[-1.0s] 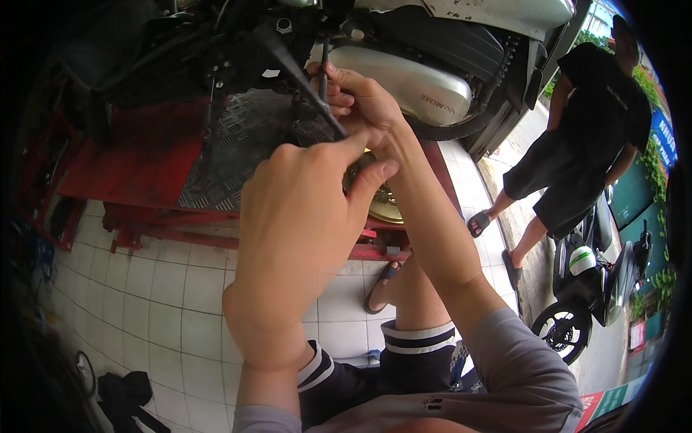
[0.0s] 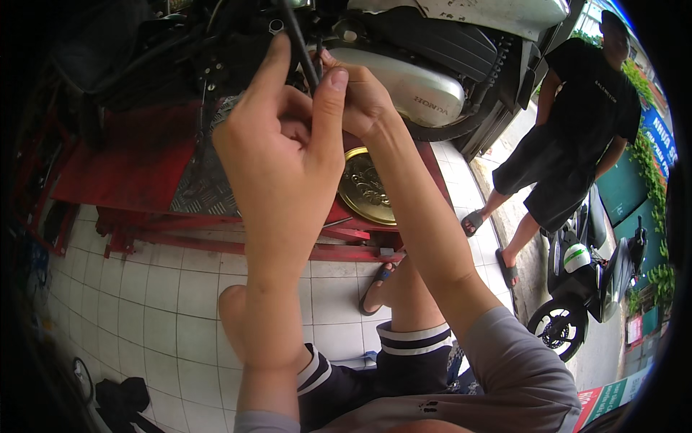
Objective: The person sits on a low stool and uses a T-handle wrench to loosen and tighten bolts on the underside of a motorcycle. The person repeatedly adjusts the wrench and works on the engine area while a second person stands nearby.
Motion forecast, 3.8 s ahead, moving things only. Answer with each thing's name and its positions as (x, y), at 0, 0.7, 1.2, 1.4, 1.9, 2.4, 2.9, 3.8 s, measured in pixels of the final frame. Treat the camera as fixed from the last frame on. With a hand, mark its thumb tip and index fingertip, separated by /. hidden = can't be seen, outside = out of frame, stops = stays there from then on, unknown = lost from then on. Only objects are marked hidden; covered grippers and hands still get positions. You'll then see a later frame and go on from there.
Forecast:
black T-handle socket wrench: (315, 78) (333, 51) (331, 86) (319, 86) (328, 66) (300, 97) (272, 91) (394, 291)
left hand: (337, 74)/(304, 50) (399, 128)/(342, 71) (364, 124)/(322, 76) (336, 122)/(326, 62) (323, 110)/(328, 62) (301, 106)/(320, 126) (269, 83)/(263, 129) (396, 337)/(382, 340)
right hand: (324, 51)/(317, 59) (333, 61)/(312, 63) (330, 56)/(320, 65) (328, 52)/(321, 65) (370, 28)/(346, 45) outside/(290, 20) outside/(298, 20) (388, 294)/(370, 302)

